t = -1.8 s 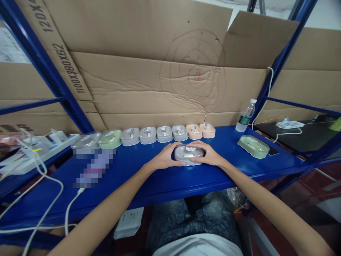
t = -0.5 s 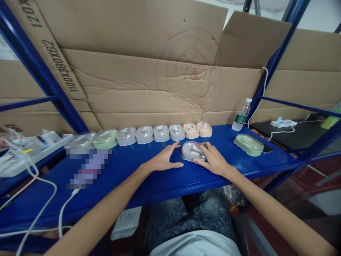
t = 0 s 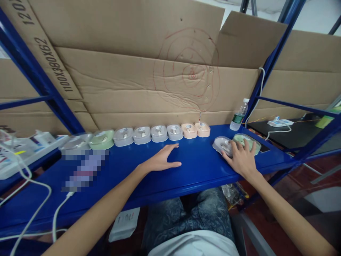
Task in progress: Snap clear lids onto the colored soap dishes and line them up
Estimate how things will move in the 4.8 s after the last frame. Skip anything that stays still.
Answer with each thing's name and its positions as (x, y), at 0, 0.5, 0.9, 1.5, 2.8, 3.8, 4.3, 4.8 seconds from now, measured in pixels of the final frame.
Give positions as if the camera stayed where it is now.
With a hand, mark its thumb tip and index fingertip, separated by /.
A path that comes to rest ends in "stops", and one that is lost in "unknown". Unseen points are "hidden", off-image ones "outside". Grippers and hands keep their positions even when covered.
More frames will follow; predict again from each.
gray soap dish with clear lid: (223, 146) (227, 145) (229, 145) (229, 146) (232, 148) stops
peach soap dish: (202, 130) (202, 130) (202, 130) (202, 130) (183, 155) (176, 156) (174, 157) (176, 146)
clear oval lid: (202, 126) (202, 126) (202, 126) (202, 126) (182, 151) (195, 144) (197, 144) (197, 144)
left hand: (181, 164)/(180, 145) (181, 163)/(181, 147) (181, 163)/(181, 147) (181, 164)/(182, 148) (179, 167)/(178, 141) (176, 171)/(175, 147) (175, 168)/(177, 146) (175, 171)/(175, 140)
right hand: (224, 151)/(231, 143) (228, 151)/(237, 142) (229, 151)/(238, 142) (231, 150)/(239, 140) (189, 165)/(185, 153) (196, 149)/(195, 139) (173, 168)/(169, 152) (181, 146)/(179, 143)

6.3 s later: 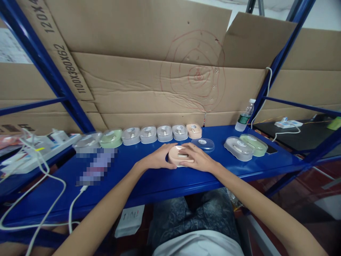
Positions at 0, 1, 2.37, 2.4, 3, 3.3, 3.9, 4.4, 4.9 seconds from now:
gray soap dish with clear lid: (238, 149) (238, 149) (238, 149) (238, 149) (238, 149) (238, 149) (237, 148) (226, 140) (224, 132)
green soap dish with clear lid: (255, 145) (255, 145) (255, 145) (255, 145) (255, 145) (255, 145) (251, 142) (239, 135) (235, 129)
peach soap dish: (180, 156) (183, 156) (183, 156) (183, 156) (206, 150) (214, 149) (221, 154) (215, 145) (214, 136)
clear oval lid: (204, 144) (199, 142) (184, 153) (184, 153) (207, 147) (215, 147) (222, 151) (215, 142) (214, 133)
left hand: (176, 168)/(179, 144) (180, 168)/(181, 148) (181, 166)/(180, 142) (181, 166)/(180, 142) (182, 163)/(182, 147) (181, 160)/(181, 148) (184, 160)/(185, 149) (219, 168)/(222, 149) (221, 150)/(219, 136)
right hand: (181, 165)/(178, 153) (196, 146)/(195, 136) (180, 164)/(179, 148) (180, 164)/(179, 148) (203, 155)/(209, 146) (210, 152)/(216, 145) (239, 162)/(241, 142) (226, 151)/(230, 136) (224, 141)/(227, 128)

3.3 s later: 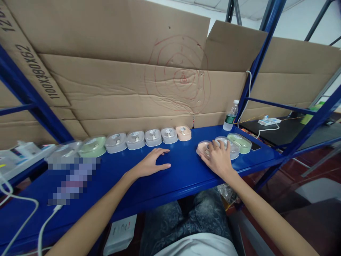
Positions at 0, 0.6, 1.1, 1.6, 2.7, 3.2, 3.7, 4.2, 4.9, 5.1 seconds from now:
gray soap dish with clear lid: (230, 148) (224, 147) (215, 140) (212, 133) stops
green soap dish with clear lid: (240, 143) (236, 141) (225, 135) (222, 129) (222, 127) (223, 128) stops
peach soap dish: (204, 150) (210, 155) (204, 146) (203, 138) (201, 132) stops
clear oval lid: (204, 148) (211, 152) (204, 143) (203, 135) (201, 129) stops
peach soap dish: (183, 134) (183, 134) (183, 134) (183, 134) (183, 134) (183, 134) (183, 134) (185, 140) (178, 161) (180, 163)
clear oval lid: (183, 130) (183, 130) (183, 130) (183, 130) (183, 130) (183, 130) (183, 130) (185, 137) (178, 158) (179, 159)
left hand: (171, 165)/(171, 152) (174, 165)/(175, 152) (208, 169)/(211, 150) (210, 151)/(208, 138) (207, 142)/(202, 130) (206, 143)/(202, 129) (178, 143)/(176, 147) (166, 144)/(161, 149) (176, 171)/(177, 149) (178, 174)/(179, 149)
right hand: (199, 154)/(205, 146) (227, 161)/(228, 142) (215, 152)/(219, 136) (213, 142)/(216, 129) (212, 137)/(216, 126) (212, 138)/(217, 126) (191, 144)/(191, 128) (186, 152)/(185, 140) (180, 174)/(175, 152) (180, 173)/(175, 152)

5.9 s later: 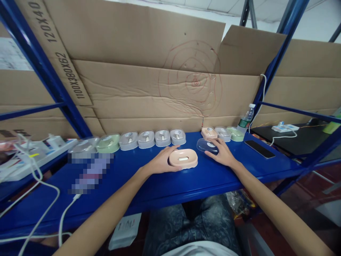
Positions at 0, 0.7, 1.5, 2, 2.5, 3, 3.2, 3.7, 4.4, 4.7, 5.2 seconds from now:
peach soap dish: (183, 159) (184, 159) (183, 160) (189, 145) (187, 149) (182, 158) (182, 159) stops
clear oval lid: (207, 146) (212, 149) (212, 149) (212, 149) (212, 149) (212, 149) (212, 149) (212, 149) (207, 148) (186, 154) (184, 157)
right hand: (205, 152)/(206, 139) (189, 161)/(187, 142) (182, 167)/(180, 151) (191, 150)/(191, 141) (189, 154)/(190, 138) (183, 167)/(181, 148) (183, 169)/(180, 153) (183, 167)/(180, 154) (208, 152)/(206, 143) (189, 158)/(184, 145) (185, 168)/(180, 153)

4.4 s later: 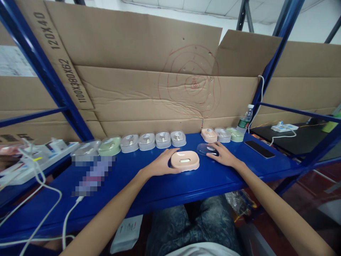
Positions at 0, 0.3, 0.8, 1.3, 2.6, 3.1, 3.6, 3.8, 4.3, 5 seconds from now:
peach soap dish: (185, 161) (185, 163) (184, 162) (184, 162) (183, 162) (184, 162) (193, 151) (195, 146) (196, 140) (194, 137)
clear oval lid: (206, 149) (186, 156) (184, 158) (184, 159) (183, 159) (185, 159) (194, 149) (196, 143) (196, 137) (194, 134)
left hand: (181, 172)/(180, 149) (182, 173)/(180, 148) (182, 173)/(181, 149) (183, 173)/(182, 149) (182, 174)/(181, 149) (182, 175)/(181, 149) (182, 169)/(180, 147) (182, 167)/(180, 147) (181, 167)/(180, 148) (180, 163)/(179, 150)
right hand: (208, 153)/(206, 144) (189, 159)/(184, 147) (186, 169)/(180, 154) (186, 170)/(180, 157) (185, 170)/(179, 157) (185, 170)/(180, 155) (195, 157)/(198, 146) (196, 152)/(201, 144) (199, 146)/(202, 137) (195, 145)/(196, 135)

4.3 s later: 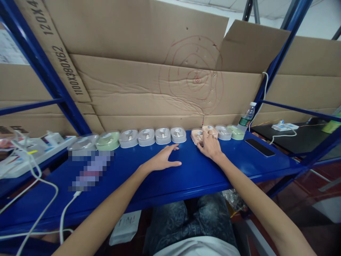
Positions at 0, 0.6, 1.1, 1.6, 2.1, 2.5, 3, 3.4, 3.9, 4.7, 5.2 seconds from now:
gray soap dish: (178, 135) (178, 135) (178, 135) (187, 153) (185, 159) (185, 158) (182, 158) (181, 158) (179, 157) (182, 143) (181, 143)
clear oval lid: (178, 132) (178, 132) (178, 132) (187, 150) (185, 155) (186, 155) (200, 145) (201, 147) (209, 146) stops
left hand: (182, 164)/(181, 145) (180, 159)/(180, 146) (171, 149)/(172, 150) (180, 159)/(178, 138) (184, 169)/(186, 148) (184, 171)/(184, 144) (182, 170)/(179, 142) (178, 171)/(179, 146) (179, 169)/(180, 144) (180, 171)/(178, 137) (177, 170)/(179, 141)
right hand: (199, 142)/(203, 133) (196, 141)/(197, 132) (178, 148)/(178, 134) (190, 161)/(193, 154) (185, 171)/(181, 150) (185, 169)/(181, 149) (197, 151)/(198, 139) (199, 153)/(198, 140) (178, 168)/(175, 150) (189, 145)/(184, 142) (188, 146)/(184, 143)

